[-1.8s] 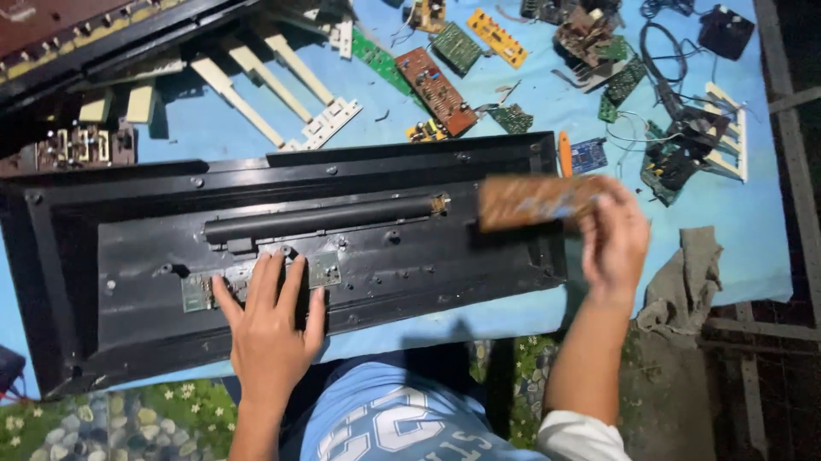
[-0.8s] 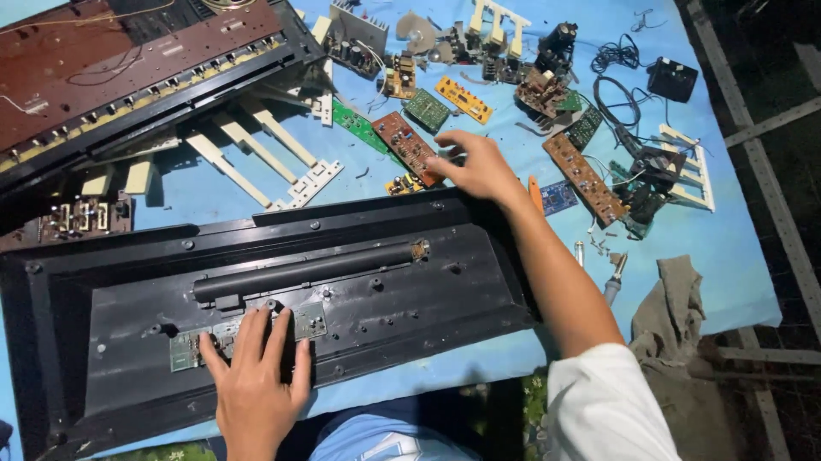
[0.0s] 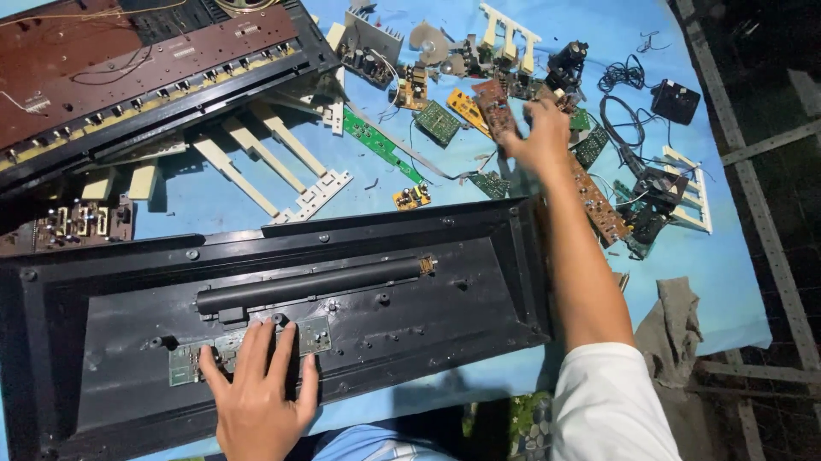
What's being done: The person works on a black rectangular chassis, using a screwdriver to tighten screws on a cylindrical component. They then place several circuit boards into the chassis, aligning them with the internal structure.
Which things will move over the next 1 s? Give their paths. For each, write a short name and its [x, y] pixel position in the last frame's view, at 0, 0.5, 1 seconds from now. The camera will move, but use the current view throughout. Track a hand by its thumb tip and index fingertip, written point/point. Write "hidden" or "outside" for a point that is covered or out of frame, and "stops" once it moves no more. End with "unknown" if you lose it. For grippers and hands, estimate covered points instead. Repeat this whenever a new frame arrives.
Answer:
grey ribbon cable: [405, 149] [397, 141] [403, 122]
right hand: [506, 129]/[525, 105] [416, 176]/[422, 176] [454, 147]/[455, 152]

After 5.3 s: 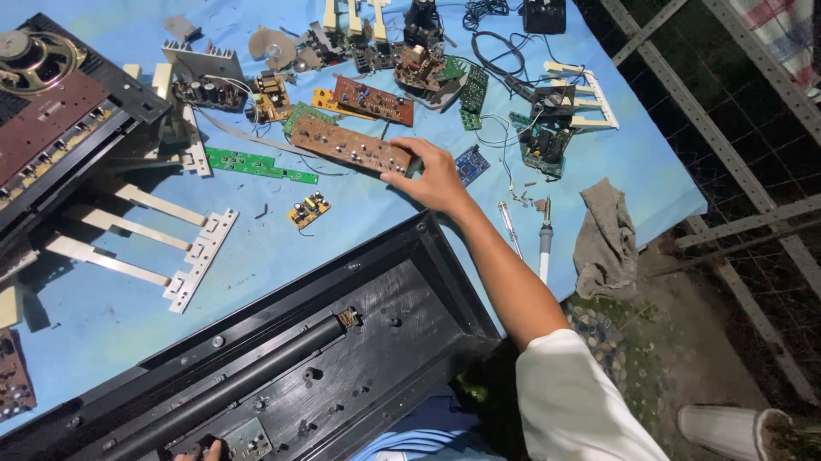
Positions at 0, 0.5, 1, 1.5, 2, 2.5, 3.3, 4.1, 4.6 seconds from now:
long light-brown circuit board: [351, 146] [427, 123] [417, 131] [415, 139] [412, 146] stops
long green circuit board with metal knobs: hidden hidden hidden [355, 56] [362, 32] [349, 43] [346, 361] [349, 378] [344, 378]
right hand: [385, 177]/[392, 141] [449, 155]/[463, 126] [411, 97]/[410, 84] [365, 79]/[354, 41] [358, 39]/[360, 15] [402, 36]/[405, 16] [391, 325]/[393, 329] [389, 356]/[401, 328] [384, 341]/[391, 329]

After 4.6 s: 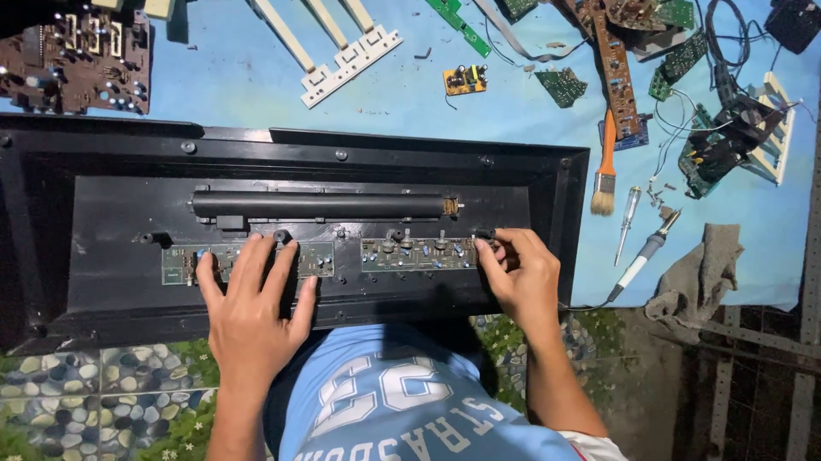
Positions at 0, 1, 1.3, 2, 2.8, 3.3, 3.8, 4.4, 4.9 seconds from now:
long green circuit board with metal knobs: [423, 255] [447, 255] [485, 244] [403, 256] [407, 257] [404, 258] [410, 258] stops
left hand: [311, 278]/[295, 247] [310, 277]/[294, 248] [309, 276]/[293, 246] [312, 277]/[294, 246] [311, 276]/[293, 246] [312, 285]/[297, 242] [324, 288]/[311, 252] [353, 292]/[348, 251] [348, 291]/[350, 254]
right hand: [481, 245]/[491, 238] [512, 241]/[537, 230] [490, 228]/[502, 219] [357, 278]/[348, 256] [355, 274]/[358, 263] [405, 271]/[401, 247] [472, 266]/[472, 235] [464, 270]/[459, 255] [459, 281]/[459, 263]

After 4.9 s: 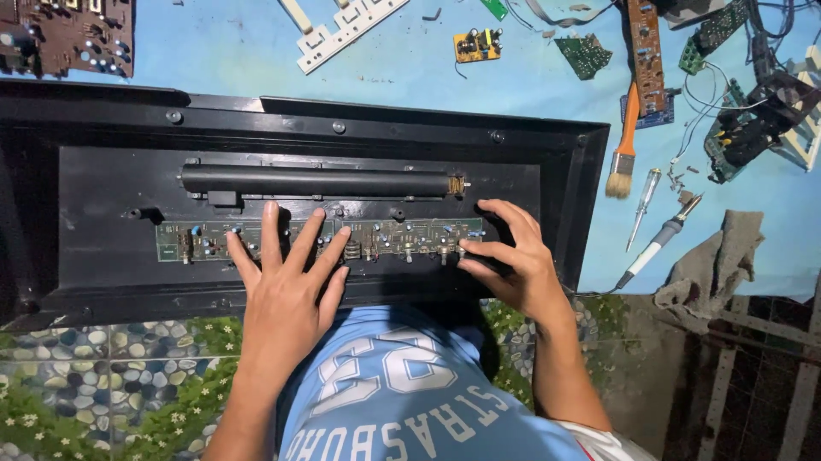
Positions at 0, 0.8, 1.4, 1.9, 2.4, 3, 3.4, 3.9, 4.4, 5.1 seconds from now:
long green circuit board with metal knobs: [413, 238] [401, 239] [392, 239] [392, 239] [393, 239] [405, 226] stops
left hand: [346, 271]/[348, 232] [329, 268]/[311, 222] [326, 267]/[320, 225] [329, 265]/[308, 217] [325, 270]/[302, 220] [370, 286]/[361, 232] [377, 278]/[370, 238] [377, 269]/[384, 229] [374, 273]/[371, 251] [364, 267]/[363, 255]
right hand: [463, 263]/[464, 244] [461, 258]/[458, 245] [451, 257]/[446, 247] [451, 251]/[446, 247] [450, 254]/[444, 246] [499, 260]/[506, 233] [501, 263]/[507, 251] [534, 234]/[539, 221] [677, 122]/[697, 102] [704, 66]/[700, 65]

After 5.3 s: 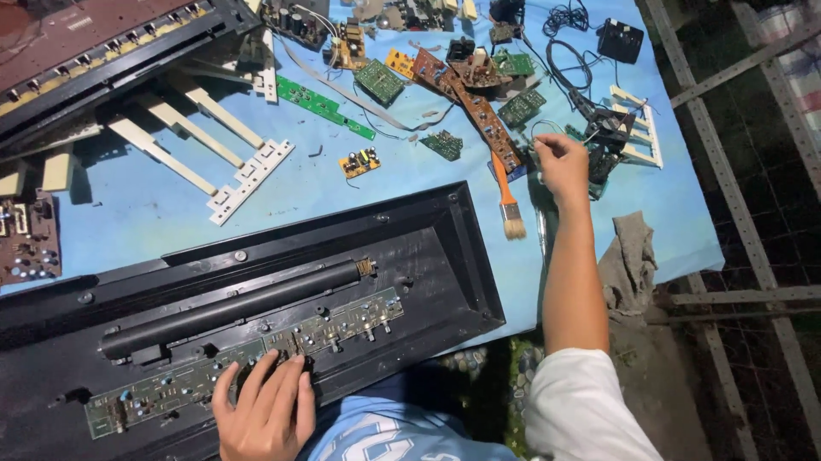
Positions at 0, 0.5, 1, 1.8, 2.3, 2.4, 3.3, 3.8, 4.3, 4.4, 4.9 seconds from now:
tiny green circuit board: [532, 154] [515, 167] hidden hidden hidden hidden hidden [510, 182] stops
square brown circuit board with green underside: [378, 82] [378, 82] [378, 82] [378, 82] [378, 82] [378, 82] [428, 107] [420, 252] stops
right hand: [539, 142]/[534, 140] [525, 167]/[526, 156] [447, 151]/[455, 135] [452, 166]/[465, 155] [450, 130]/[452, 115] [425, 121]/[426, 100] [450, 103]/[437, 120] [432, 242]/[425, 247] [425, 249]/[416, 235] [420, 272]/[412, 240] [426, 266]/[420, 240]

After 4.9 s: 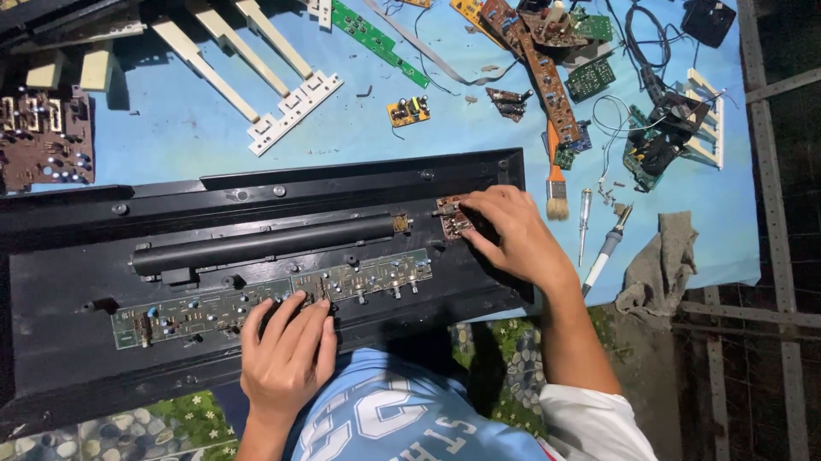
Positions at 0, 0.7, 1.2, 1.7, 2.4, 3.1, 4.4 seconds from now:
square brown circuit board with green underside: [458, 216] [459, 216] [458, 217] [457, 217] [458, 213] [456, 218] [468, 117]
right hand: [463, 232]/[461, 203] [469, 236]/[470, 202] [470, 234]/[468, 202] [470, 234]/[467, 203] [471, 227]/[467, 200] [461, 240]/[454, 196] [485, 78]/[480, 74]

